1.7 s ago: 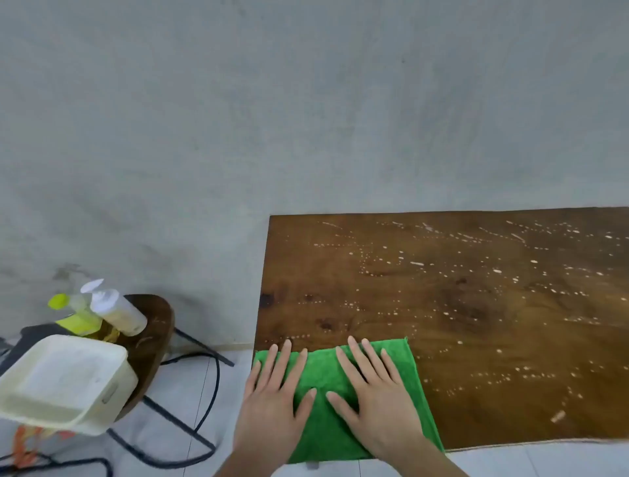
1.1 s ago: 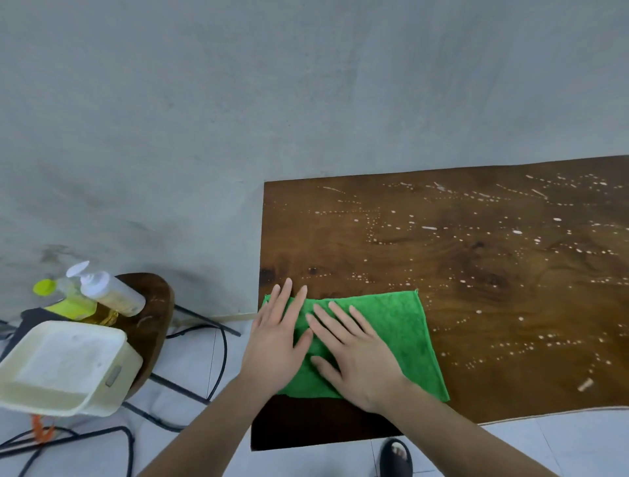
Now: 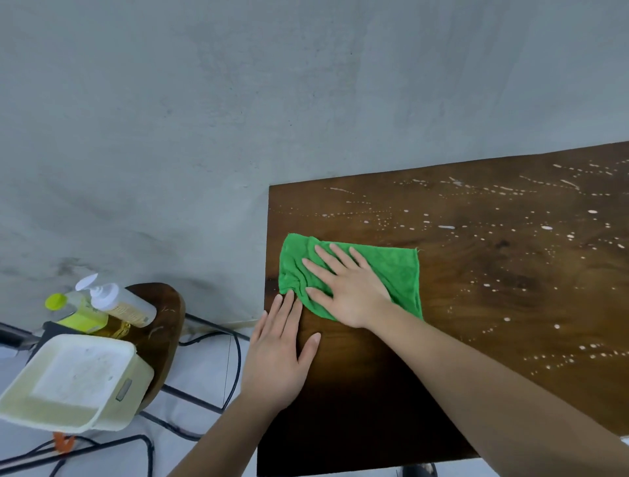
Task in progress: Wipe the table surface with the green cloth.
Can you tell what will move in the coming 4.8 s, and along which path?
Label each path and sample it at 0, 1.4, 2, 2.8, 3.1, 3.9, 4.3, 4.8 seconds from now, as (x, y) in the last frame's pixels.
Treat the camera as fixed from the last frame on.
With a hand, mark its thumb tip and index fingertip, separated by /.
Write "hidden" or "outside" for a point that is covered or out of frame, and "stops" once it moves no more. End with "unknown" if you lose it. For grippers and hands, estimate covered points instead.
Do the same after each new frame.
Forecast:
green cloth: (351, 280) (393, 192) (440, 237) (487, 351) (607, 343) (506, 295) (511, 262) outside
left hand: (316, 329)/(297, 292) (328, 287)/(313, 257) (331, 292)/(312, 260) (406, 318)/(401, 279) (441, 318)/(435, 278) (441, 318)/(433, 279) (452, 308)/(443, 269) (470, 283)/(456, 249)
right hand: (307, 284)/(304, 254) (370, 191)/(371, 175) (403, 226)/(422, 207) (451, 341)/(467, 304) (575, 326)/(594, 299) (454, 264)/(474, 243) (486, 248)/(488, 225) (606, 218)/(626, 207)

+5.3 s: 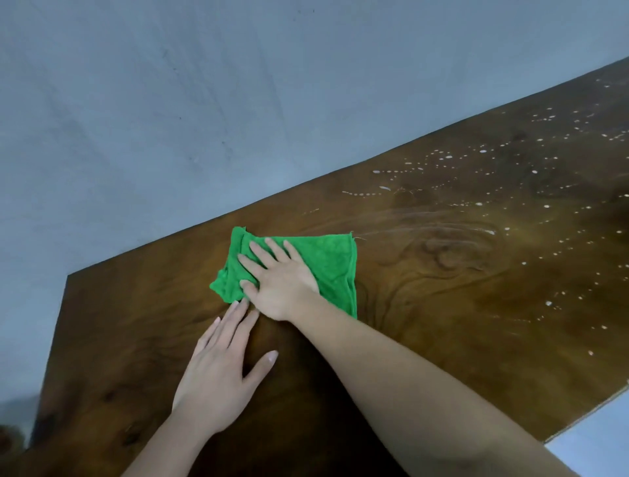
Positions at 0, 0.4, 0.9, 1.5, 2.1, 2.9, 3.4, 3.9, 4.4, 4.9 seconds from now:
green cloth: (290, 272) (346, 202) (372, 208) (278, 256) (508, 291) (500, 255) (416, 219) (505, 176) (371, 209) (406, 167)
left hand: (272, 346)/(257, 299) (272, 346)/(260, 301) (272, 344)/(260, 301) (273, 345)/(261, 299) (352, 349)/(349, 297) (419, 321)/(413, 276) (407, 288)/(390, 251) (403, 286)/(387, 249) (402, 284)/(386, 250) (398, 276)/(379, 243)
right hand: (242, 278)/(242, 252) (321, 202)/(326, 183) (320, 204)/(336, 184) (250, 264)/(256, 235) (470, 284)/(485, 252) (444, 229)/(460, 206) (394, 218)/(387, 196) (472, 165)/(481, 150) (331, 218)/(320, 200) (386, 168)/(380, 154)

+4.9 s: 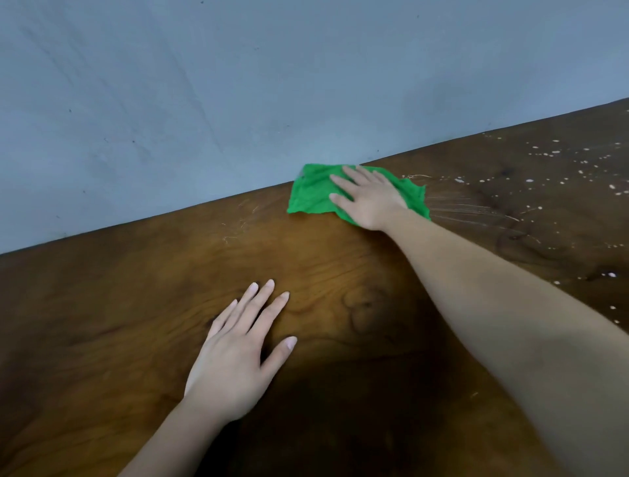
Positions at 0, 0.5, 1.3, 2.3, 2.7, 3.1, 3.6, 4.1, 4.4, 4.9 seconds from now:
green cloth: (358, 193) (458, 193) (440, 362) outside outside (545, 270) (549, 213) outside (570, 240) (502, 176)
left hand: (293, 335)/(287, 288) (293, 324)/(287, 276) (332, 348)/(329, 291) (484, 320)/(463, 270) (486, 319)/(467, 270) (488, 318)/(467, 269) (481, 317)/(472, 268) (480, 316)/(467, 267) (487, 309)/(469, 259) (499, 253)/(478, 215)
right hand: (330, 192)/(333, 172) (424, 185)/(445, 170) (396, 354)/(412, 308) outside outside (486, 249)/(482, 219) (529, 202)/(520, 181) (602, 206)/(609, 185) (502, 221)/(502, 192) (478, 171)/(470, 153)

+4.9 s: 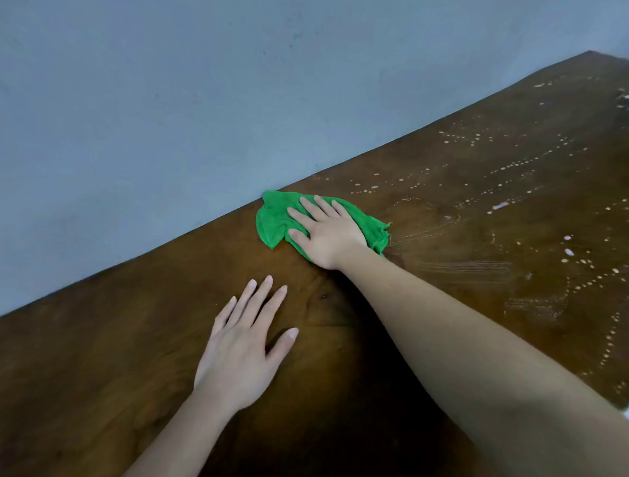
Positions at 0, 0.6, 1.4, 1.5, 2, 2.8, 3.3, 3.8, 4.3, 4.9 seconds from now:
green cloth: (320, 224) (419, 161) (403, 233) (403, 250) (464, 362) (614, 268) (567, 319) (550, 214) (564, 157) (498, 215)
left hand: (293, 326)/(283, 281) (318, 265)/(301, 236) (321, 266)/(300, 238) (321, 267)/(300, 238) (366, 315)/(350, 272) (377, 316)/(358, 271) (435, 309)/(419, 265) (468, 269)/(440, 233) (460, 254)/(433, 224) (451, 252)/(423, 223)
right hand: (290, 226)/(291, 204) (389, 155)/(393, 141) (359, 239)/(361, 211) (362, 257)/(365, 227) (417, 378)/(412, 324) (569, 250)/(579, 226) (513, 318)/(510, 276) (521, 203)/(509, 180) (534, 147)/(532, 133) (456, 227)/(434, 202)

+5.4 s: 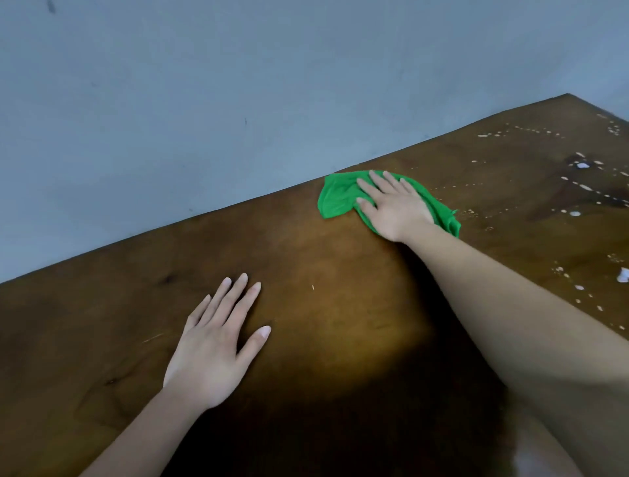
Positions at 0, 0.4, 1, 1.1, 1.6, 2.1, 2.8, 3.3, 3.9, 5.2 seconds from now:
green cloth: (387, 204) (405, 185) (311, 238) (330, 243) (514, 287) (448, 414) (570, 359) outside (601, 251) (584, 207)
left hand: (264, 322)/(256, 278) (266, 320)/(258, 278) (268, 320)/(258, 276) (268, 319)/(259, 276) (268, 330)/(262, 283) (303, 383)/(305, 317) (417, 358)/(405, 296) (458, 313)/(438, 267) (459, 310)/(439, 266) (456, 290)/(437, 248)
right hand: (358, 196)/(360, 176) (366, 175)/(377, 158) (278, 255)/(275, 227) (300, 253)/(298, 226) (475, 274)/(490, 245) (380, 400)/(409, 344) (535, 342)/(530, 297) outside/(621, 201) (539, 239)/(534, 208) (518, 200)/(511, 174)

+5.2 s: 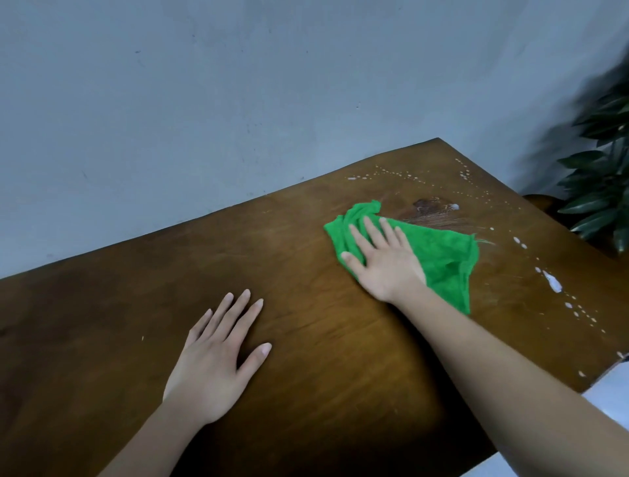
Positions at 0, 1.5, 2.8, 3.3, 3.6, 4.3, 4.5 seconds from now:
green cloth: (405, 253) (425, 205) (555, 304) (587, 256) (590, 268) (476, 217) (495, 193)
left hand: (264, 341)/(260, 297) (282, 279)/(277, 246) (405, 290)/(395, 252) (412, 278)/(404, 243) (412, 279)/(405, 244) (412, 278)/(400, 241) (412, 277)/(401, 239)
right hand: (344, 248)/(353, 220) (381, 200)/(393, 183) (532, 292)/(532, 263) (561, 231)/(561, 212) (531, 255)/(528, 228) (451, 210)/(441, 192) (470, 184)/(466, 170)

